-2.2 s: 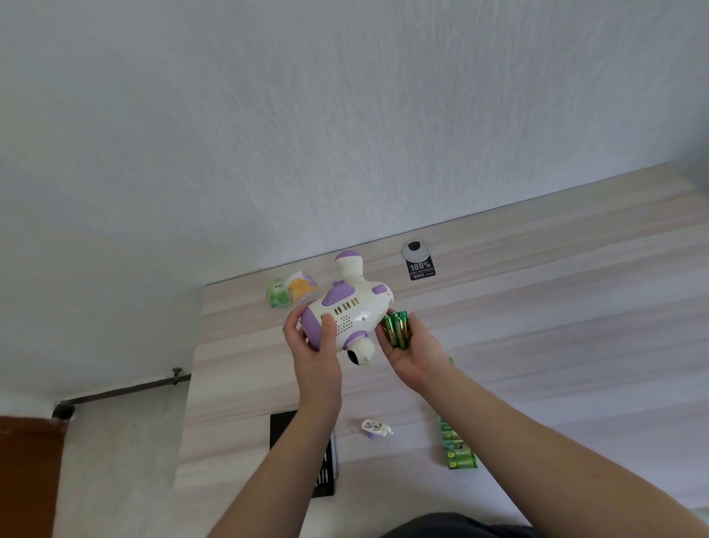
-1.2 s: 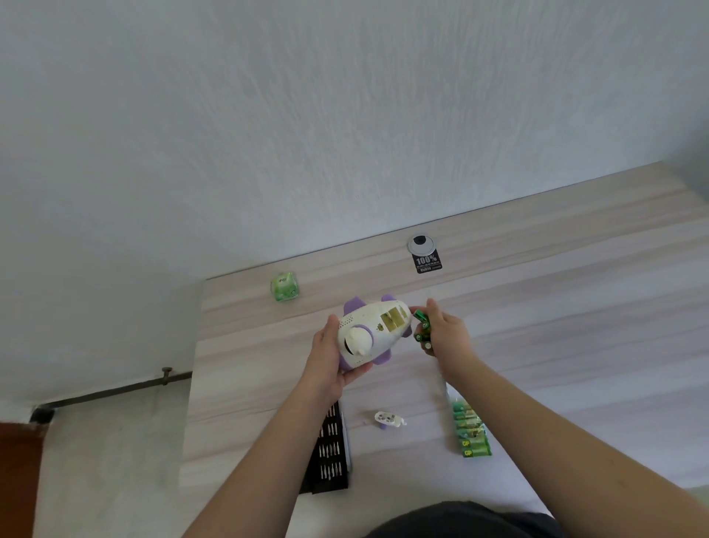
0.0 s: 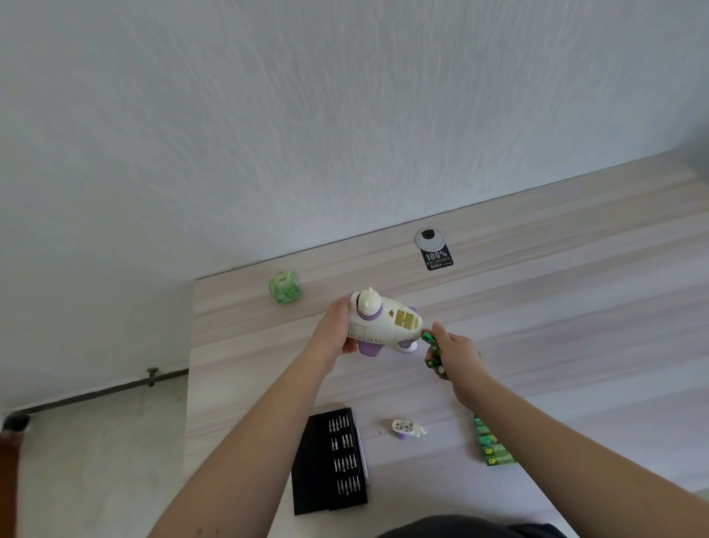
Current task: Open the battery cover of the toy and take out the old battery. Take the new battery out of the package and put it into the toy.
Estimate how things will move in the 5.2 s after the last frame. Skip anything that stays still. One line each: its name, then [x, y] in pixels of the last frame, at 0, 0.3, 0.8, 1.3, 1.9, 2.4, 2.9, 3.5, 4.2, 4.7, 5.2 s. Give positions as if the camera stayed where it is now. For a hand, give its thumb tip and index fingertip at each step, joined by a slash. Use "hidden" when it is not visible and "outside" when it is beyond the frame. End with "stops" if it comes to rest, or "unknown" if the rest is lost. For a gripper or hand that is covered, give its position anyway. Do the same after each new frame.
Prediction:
bunch of four old green batteries: [433, 353] [420, 370] [409, 380] [428, 398] [418, 389] [421, 383] [417, 383] [418, 386] [426, 385] [416, 386] [416, 386]
left hand: [359, 296]/[376, 311] [358, 281]/[356, 276] [349, 278]/[353, 278] [373, 399]/[383, 407] [415, 387]/[414, 388] [413, 377]/[408, 370] [422, 395]/[413, 377] [409, 404]/[406, 368] [423, 399]/[427, 390] [472, 429]/[471, 412] [490, 438]/[471, 410]
right hand: [437, 321]/[420, 337] [421, 337]/[407, 359] [406, 345]/[392, 365] [436, 376]/[409, 391] [425, 381]/[413, 382] [425, 377]/[423, 372] [432, 377]/[430, 364] [446, 394]/[436, 369] [487, 396]/[482, 378] [519, 409]/[506, 402] [500, 417]/[497, 400]

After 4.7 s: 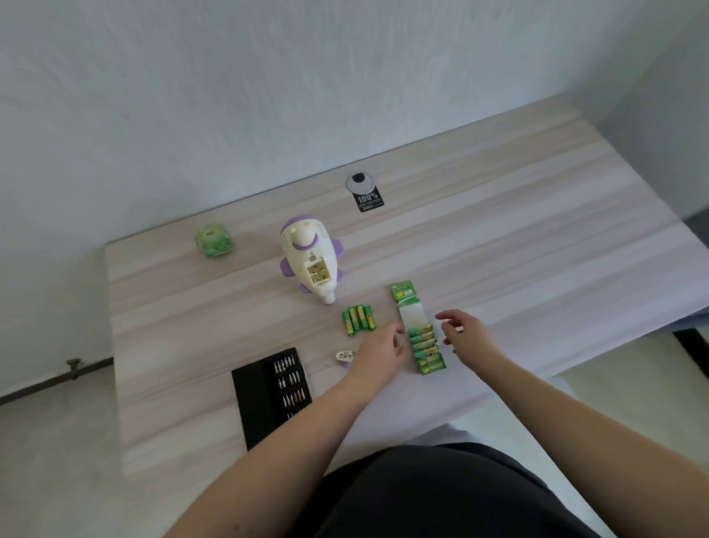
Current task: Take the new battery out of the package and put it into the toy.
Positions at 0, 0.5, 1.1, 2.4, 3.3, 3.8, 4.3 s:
new green AA battery: [420, 331] [420, 331] [416, 327] [399, 289] [253, 309] [250, 332] [276, 333]
new green AA battery: [422, 338] [422, 338] [419, 333] [407, 284] [270, 301] [271, 325] [319, 316]
left hand: [407, 344]/[405, 332] [423, 351]/[406, 331] [422, 350]/[402, 329] [394, 295]/[390, 276] [268, 308]/[260, 290] [267, 332]/[266, 312] [272, 306]/[289, 306]
right hand: [445, 322]/[435, 319] [430, 333]/[428, 320] [425, 329]/[422, 316] [406, 296]/[400, 290] [260, 326]/[255, 322] [276, 344]/[268, 332] [320, 322]/[303, 321]

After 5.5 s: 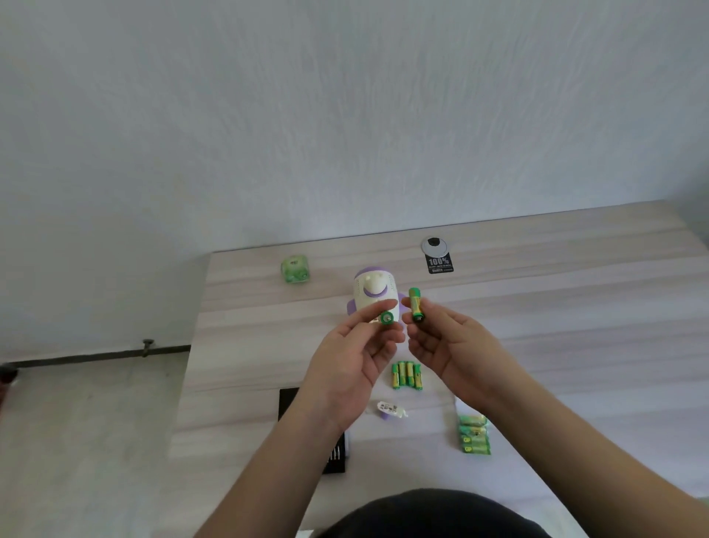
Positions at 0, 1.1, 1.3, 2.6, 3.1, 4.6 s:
new green AA battery: [387, 318] [384, 297] [381, 301] [375, 312] stops
new green AA battery: [417, 304] [417, 298] [415, 298] [387, 311] stops
left hand: [383, 323]/[397, 305] [393, 308]/[410, 309] [386, 307]/[400, 306] [373, 318]/[374, 305] [373, 323]/[375, 311] [364, 366]/[372, 327]
right hand: [418, 300]/[399, 304] [419, 290]/[404, 280] [418, 292]/[404, 278] [389, 318]/[390, 309] [389, 320]/[389, 311] [410, 360]/[406, 334]

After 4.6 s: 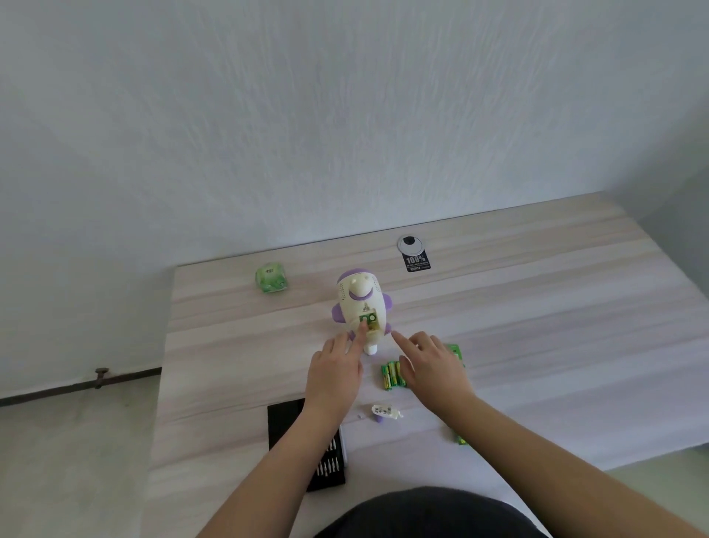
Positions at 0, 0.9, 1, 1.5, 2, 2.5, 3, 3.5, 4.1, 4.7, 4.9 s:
new green AA battery: [464, 414] [464, 414] [464, 414] [464, 414] [457, 400] [484, 358] [420, 351] [348, 352] [359, 344] [364, 335] [361, 323]
new green AA battery: [466, 422] [466, 422] [466, 422] [466, 422] [465, 404] [494, 355] [431, 348] [373, 352] [390, 344] [390, 324] [386, 315]
left hand: [356, 371]/[361, 330] [446, 415]/[438, 401] [452, 423]/[441, 409] [464, 429]/[444, 403] [463, 432]/[440, 403] [458, 382]/[448, 386] [433, 359]/[434, 343] [349, 355]/[349, 341] [358, 338]/[354, 322] [364, 319]/[355, 306] [367, 322]/[366, 310]
right hand: [403, 360]/[396, 334] [490, 395]/[477, 391] [480, 401]/[470, 400] [468, 415]/[467, 406] [467, 405]/[468, 398] [489, 366]/[489, 366] [427, 365]/[424, 355] [374, 360]/[365, 349] [389, 361]/[378, 340] [389, 318]/[385, 312] [386, 315]/[387, 305]

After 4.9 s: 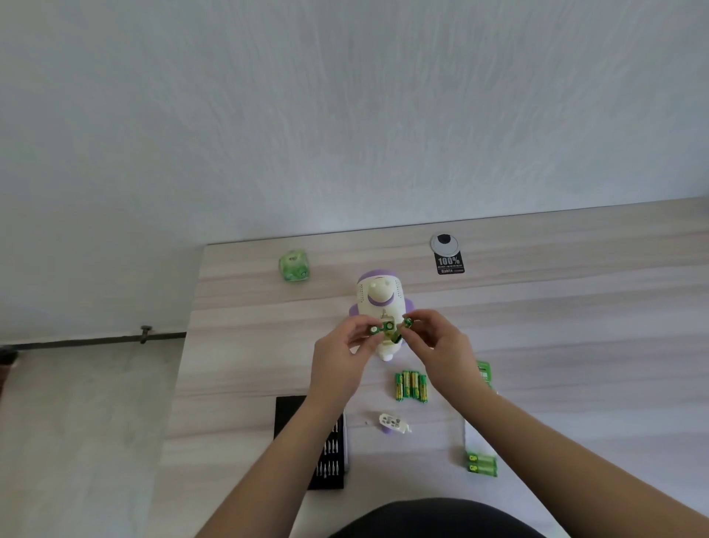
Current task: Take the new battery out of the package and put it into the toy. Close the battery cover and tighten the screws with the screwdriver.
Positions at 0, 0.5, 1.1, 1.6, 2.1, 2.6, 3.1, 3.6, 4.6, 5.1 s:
white and purple toy: [381, 307] [381, 307] [381, 307] [381, 307] [376, 312] [355, 325] [353, 329] [353, 329] [353, 329] [360, 330]
white and purple battery cover: [393, 424] [393, 424] [393, 424] [393, 424] [393, 424] [393, 424] [393, 424] [390, 429] [383, 364] [407, 346]
new green AA battery: [404, 326] [397, 333] [393, 336] [383, 337] stops
left hand: [380, 336]/[380, 322] [388, 338]/[386, 324] [384, 340]/[384, 326] [373, 326]/[363, 299] [361, 336]/[357, 304] [359, 356]/[336, 324] [338, 380]/[335, 341] [331, 398]/[345, 387] [375, 363]/[375, 355] [361, 328]/[346, 273]
right hand: [402, 330]/[405, 319] [395, 337]/[395, 325] [393, 343]/[391, 329] [417, 322]/[414, 302] [397, 322]/[396, 301] [384, 326]/[370, 306] [398, 402]/[399, 403] [387, 426]/[387, 429] [385, 372]/[382, 362] [413, 341]/[414, 340]

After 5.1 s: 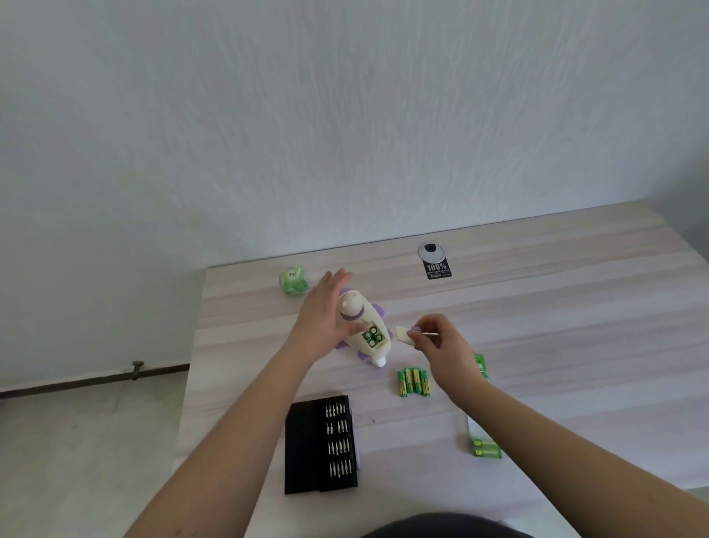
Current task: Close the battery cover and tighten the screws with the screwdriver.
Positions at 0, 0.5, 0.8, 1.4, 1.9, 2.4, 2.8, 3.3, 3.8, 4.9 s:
white and purple toy: [363, 327] [373, 333] [373, 335] [375, 336] [375, 335] [377, 337] [378, 339] [375, 341] [375, 339] [373, 335]
white and purple battery cover: [408, 335] [395, 325] [389, 328] [386, 324] [385, 326] [389, 327] [389, 329] [382, 331] stops
left hand: [364, 324]/[347, 276] [367, 329]/[359, 295] [382, 340]/[373, 298] [388, 335]/[387, 312] [390, 332]/[388, 313] [390, 334]/[386, 317] [390, 336]/[386, 319] [383, 347]/[384, 321] [381, 348]/[383, 308] [386, 349]/[382, 309]
right hand: [413, 329]/[414, 328] [403, 322]/[397, 323] [397, 322]/[394, 322] [394, 324]/[395, 324] [395, 325]/[397, 327] [404, 323]/[397, 325] [402, 323]/[398, 326] [378, 323]/[391, 311] [376, 323]/[382, 314] [379, 331]/[381, 318]

